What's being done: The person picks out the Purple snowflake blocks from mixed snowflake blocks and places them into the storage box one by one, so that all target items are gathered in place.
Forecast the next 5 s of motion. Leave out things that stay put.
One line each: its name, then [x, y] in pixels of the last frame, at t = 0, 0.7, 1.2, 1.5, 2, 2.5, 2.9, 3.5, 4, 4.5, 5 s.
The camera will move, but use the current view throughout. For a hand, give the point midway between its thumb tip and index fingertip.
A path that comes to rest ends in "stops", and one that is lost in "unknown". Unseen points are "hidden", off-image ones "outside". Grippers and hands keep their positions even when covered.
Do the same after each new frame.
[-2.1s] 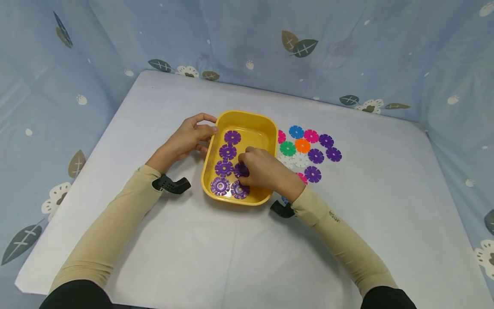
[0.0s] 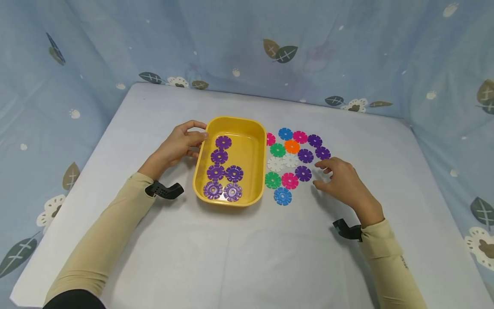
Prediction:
purple snowflake block: [303, 173] [303, 173] [303, 173] [303, 173] [304, 175] [311, 173] [315, 171] [314, 169] [306, 167] [293, 164] [284, 163]
right hand: [315, 176] [305, 177] [300, 175] [299, 177] [301, 178] [308, 176] [312, 173] [311, 171] [303, 169] [289, 167] [278, 166]

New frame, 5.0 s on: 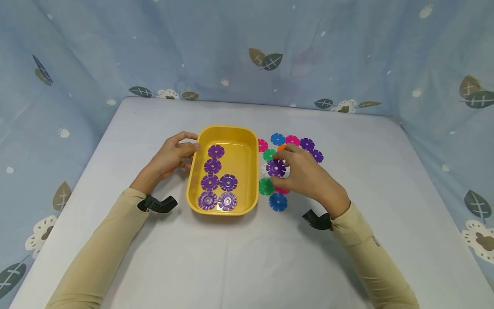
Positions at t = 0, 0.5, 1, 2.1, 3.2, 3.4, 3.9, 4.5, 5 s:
purple snowflake block: [276, 168] [268, 167] [257, 165] [234, 164] [229, 163] stops
right hand: [269, 171] [261, 171] [251, 169] [227, 167] [221, 166] [222, 166] [222, 167] [221, 162] [234, 147]

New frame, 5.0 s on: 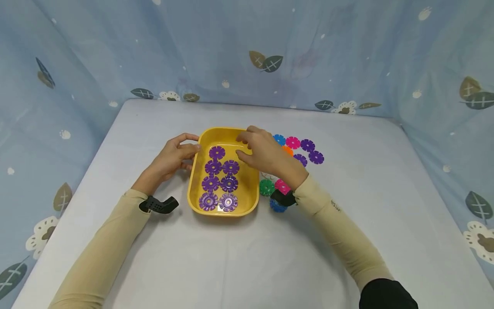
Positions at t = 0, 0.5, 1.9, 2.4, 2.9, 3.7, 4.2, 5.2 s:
right hand: [235, 148] [277, 132] [321, 156] [316, 156] [314, 157] [313, 159] [313, 162] [311, 155]

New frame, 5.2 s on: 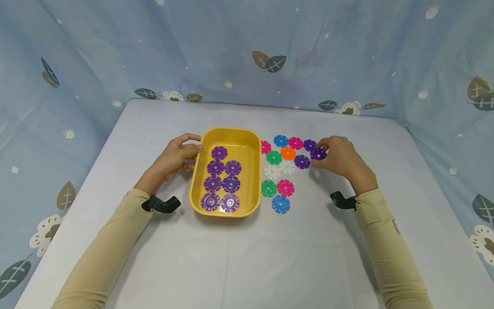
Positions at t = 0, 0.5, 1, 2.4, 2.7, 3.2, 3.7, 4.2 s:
purple snowflake block: [318, 154] [307, 148] [284, 142] [234, 145] [232, 148] [233, 150] stops
right hand: [314, 156] [301, 151] [277, 145] [226, 149] [225, 152] [227, 155] [227, 155] [226, 148]

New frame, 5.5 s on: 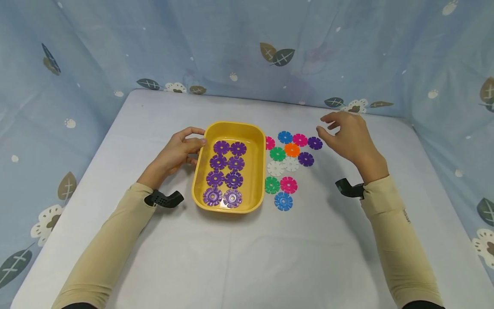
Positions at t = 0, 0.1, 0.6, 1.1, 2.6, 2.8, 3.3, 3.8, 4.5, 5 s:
right hand: [320, 124] [322, 129] [320, 150] [311, 161] [303, 161] stops

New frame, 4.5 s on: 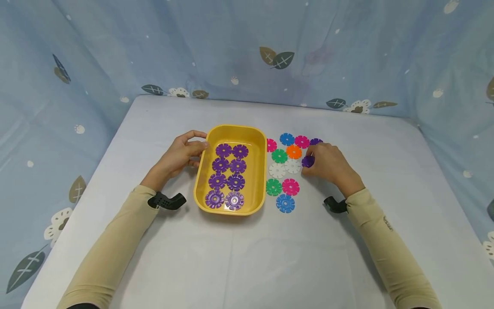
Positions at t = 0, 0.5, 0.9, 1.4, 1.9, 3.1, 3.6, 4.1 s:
purple snowflake block: [308, 161] [311, 161] [312, 156] [300, 150] [274, 153] [243, 190] [241, 195] [240, 197]
right hand: [304, 166] [306, 165] [307, 159] [294, 153] [265, 157] [239, 194] [238, 199] [237, 203]

